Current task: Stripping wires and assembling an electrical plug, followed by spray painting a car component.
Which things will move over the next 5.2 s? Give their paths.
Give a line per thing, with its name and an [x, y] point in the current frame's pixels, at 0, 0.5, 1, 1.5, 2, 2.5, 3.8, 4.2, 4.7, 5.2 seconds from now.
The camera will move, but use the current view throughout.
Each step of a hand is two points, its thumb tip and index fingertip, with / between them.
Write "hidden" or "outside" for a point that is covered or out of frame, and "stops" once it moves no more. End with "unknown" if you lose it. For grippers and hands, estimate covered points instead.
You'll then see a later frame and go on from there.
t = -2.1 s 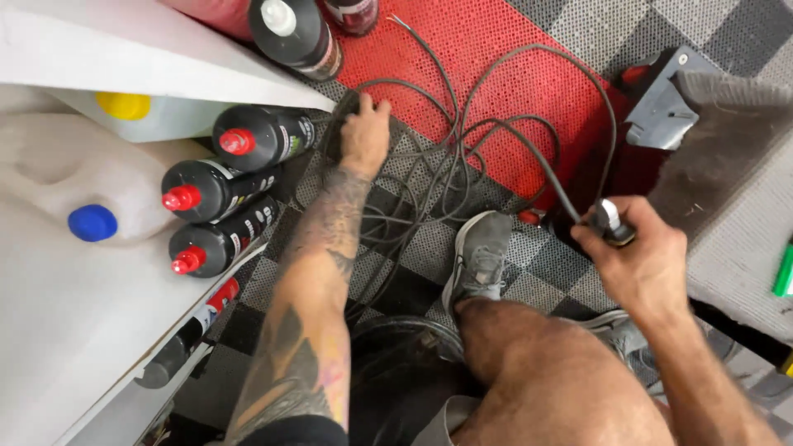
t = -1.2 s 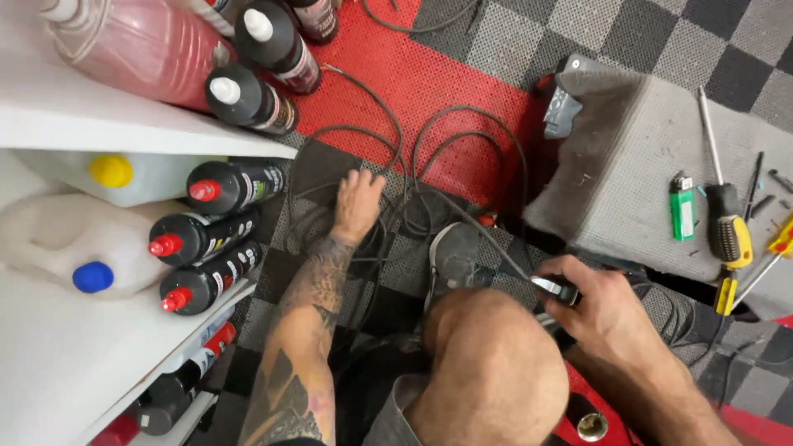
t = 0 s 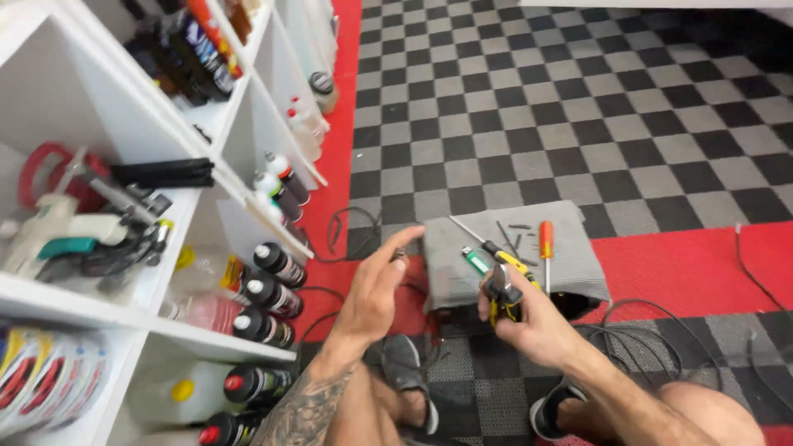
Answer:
black electrical cable: [396, 256] [513, 295] [492, 296] [495, 300] [491, 290] [481, 283] [480, 282] [478, 285] [478, 277] [476, 278]
yellow-handled cutting pliers: [503, 292] [567, 301] [527, 292] [525, 295] [516, 284] [508, 280] [509, 280] [512, 290] [520, 279] [515, 287]
left hand: [398, 263]/[421, 236] [506, 304]/[526, 288] [484, 298]/[515, 295] [486, 301]/[515, 300] [480, 292]/[503, 288] [478, 286]/[503, 287] [475, 286]/[494, 279] [474, 288]/[495, 286] [472, 283]/[496, 278] [474, 284]/[499, 275]
right hand: [502, 325]/[481, 293] [581, 308]/[556, 264] [511, 312]/[514, 249] [512, 295]/[521, 278] [528, 290]/[519, 269] [521, 272]/[503, 245] [525, 269]/[503, 253] [519, 299]/[516, 277] [536, 282]/[506, 250] [519, 295]/[511, 283]

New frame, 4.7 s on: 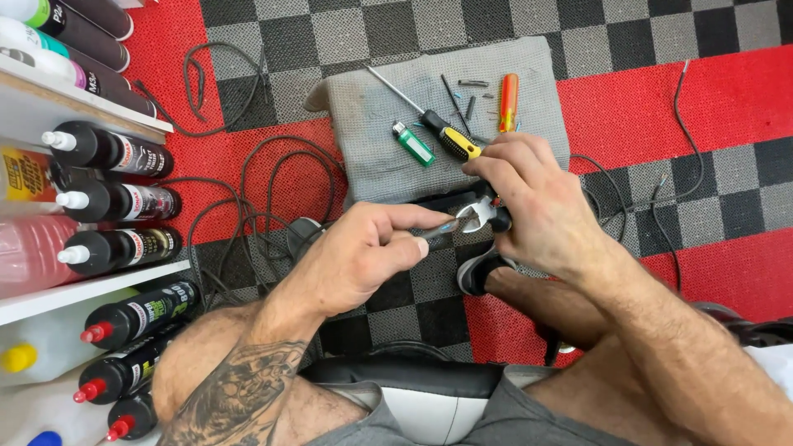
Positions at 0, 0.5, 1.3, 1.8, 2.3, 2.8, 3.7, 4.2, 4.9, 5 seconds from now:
black electrical cable: [431, 233] [429, 238] [434, 239] [433, 239] [427, 239] [429, 226] [418, 201] [414, 185] [401, 177] [398, 174]
yellow-handled cutting pliers: [488, 213] [481, 225] [489, 218] [471, 225] [470, 225] [509, 195] [465, 199] [440, 169] [444, 169] [449, 170]
left hand: [422, 252]/[457, 228] [427, 253]/[464, 227] [430, 254]/[463, 245] [430, 250]/[455, 247] [430, 253]/[456, 239] [427, 239]/[459, 225] [423, 213]/[447, 187] [416, 195]/[420, 164] [405, 183]/[417, 161] [397, 178]/[411, 156]
right hand: [510, 214]/[470, 168] [485, 235]/[475, 221] [508, 216]/[474, 166] [494, 236]/[460, 171] [487, 220]/[485, 204] [520, 205]/[496, 151] [466, 235]/[451, 216] [445, 207]/[424, 188] [445, 204]/[433, 201] [452, 197]/[441, 191]

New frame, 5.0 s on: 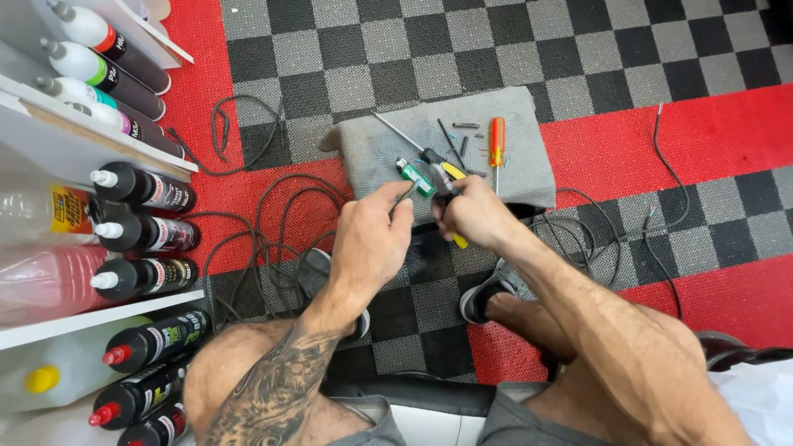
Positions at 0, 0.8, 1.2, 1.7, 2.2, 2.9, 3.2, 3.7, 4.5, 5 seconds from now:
black electrical cable: [403, 197] [421, 203] [420, 210] [419, 210] [420, 214] [425, 220] [422, 217] [438, 215] [434, 221] [439, 231]
yellow-handled cutting pliers: [447, 196] [455, 193] [453, 200] [451, 201] [451, 208] [452, 196] [484, 179] [486, 202] [480, 211] [493, 216]
left hand: [402, 200]/[414, 182] [418, 213]/[428, 197] [418, 221]/[427, 205] [419, 223]/[426, 202] [420, 225]/[431, 208] [425, 230]/[440, 211] [420, 227]/[435, 208] [432, 215]/[437, 222] [428, 213]/[431, 228] [433, 222]/[435, 237]
right hand: [450, 219]/[441, 214] [483, 172]/[452, 157] [476, 180]/[452, 171] [474, 183]/[451, 173] [467, 209]/[459, 189] [451, 220]/[443, 208] [456, 205]/[450, 192] [435, 218]/[440, 204] [429, 223]/[433, 208] [435, 240]/[442, 225]

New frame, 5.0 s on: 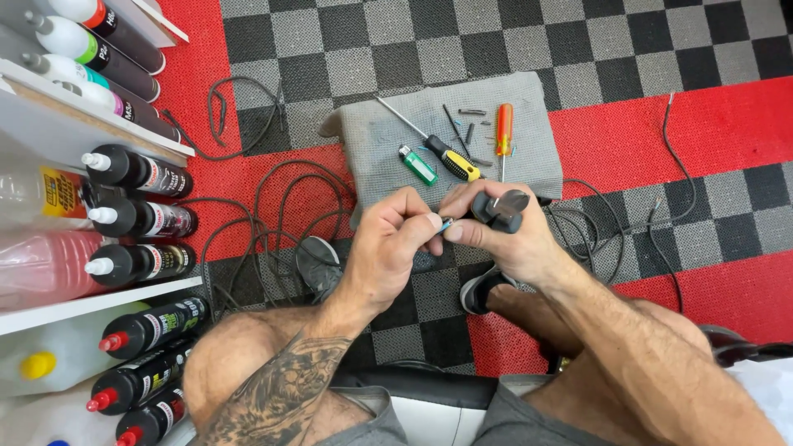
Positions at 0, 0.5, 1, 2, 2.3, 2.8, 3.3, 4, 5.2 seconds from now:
black electrical cable: [444, 225] [439, 206] [420, 203] [428, 218] [426, 223] [427, 226] [420, 226] [410, 216] [416, 223]
yellow-handled cutting pliers: [501, 211] [473, 230] [440, 255] [472, 200] [469, 202] [468, 209] [465, 213] [483, 199] [461, 207]
left hand: [437, 216]/[439, 231] [433, 207]/[434, 207] [416, 199]/[423, 189] [441, 220]/[443, 212] [441, 225]/[444, 222] [440, 230]/[441, 232] [428, 227]/[434, 221] [416, 218]/[428, 210] [432, 230]/[436, 221]
right hand: [439, 235]/[447, 219] [443, 216]/[441, 199] [431, 237]/[428, 213] [495, 178]/[468, 144] [489, 176]/[461, 148] [488, 181]/[465, 169] [481, 219]/[482, 204] [494, 214]/[469, 174] [480, 184]/[468, 177]

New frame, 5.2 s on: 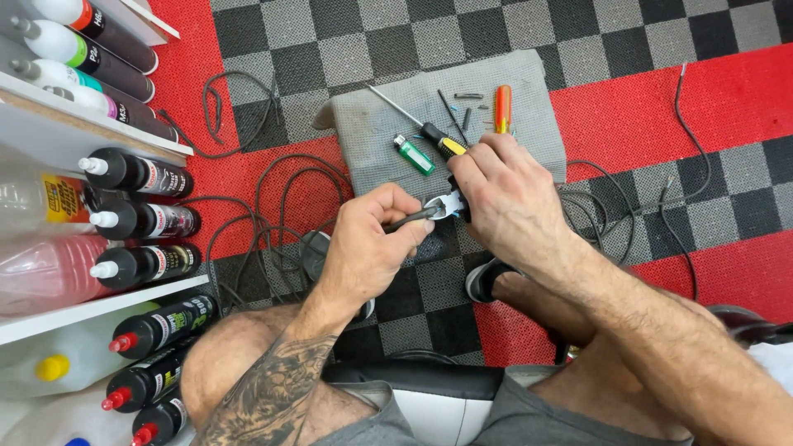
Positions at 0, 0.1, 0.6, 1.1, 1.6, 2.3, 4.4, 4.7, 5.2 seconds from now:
black electrical cable: [409, 221] [409, 220] [407, 217] [413, 225] [435, 213] [433, 211] hidden [421, 219] [451, 201]
yellow-handled cutting pliers: [456, 202] [458, 203] [451, 214] [490, 176] [500, 199] [508, 200] hidden [454, 254] [475, 247]
left hand: [426, 227]/[430, 217] [429, 228]/[432, 218] [424, 226]/[427, 215] [424, 237]/[429, 220] [427, 200]/[433, 213] [425, 195]/[446, 208] [420, 183]/[412, 174] [424, 192]/[422, 194] [446, 194]/[454, 208]
right hand: [475, 177]/[461, 170] [478, 189]/[467, 175] [459, 233]/[447, 199] [480, 207]/[455, 184] [440, 215]/[445, 205] [453, 208]/[457, 185] unknown

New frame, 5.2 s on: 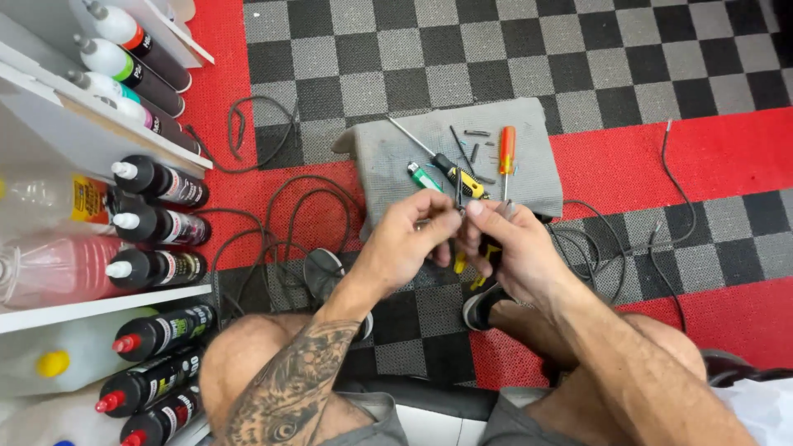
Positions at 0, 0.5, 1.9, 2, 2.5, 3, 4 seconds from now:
black electrical cable: [457, 208] [452, 214] [422, 229] [423, 233] [424, 234] [455, 212] [419, 187]
yellow-handled cutting pliers: [477, 250] [513, 242] [442, 262] [444, 265] [450, 270] [508, 230] [441, 211]
left hand: [454, 201]/[459, 215] [450, 217]/[451, 205] [428, 202]/[428, 219] [430, 203]/[428, 218] [436, 197]/[437, 213] [448, 214]/[452, 203] [422, 193]/[425, 188]
right hand: [468, 200]/[465, 229] [497, 246]/[474, 206] [417, 245]/[431, 259] [417, 249]/[431, 264] [414, 259]/[428, 276] [500, 230]/[485, 202] [425, 231]/[428, 226]

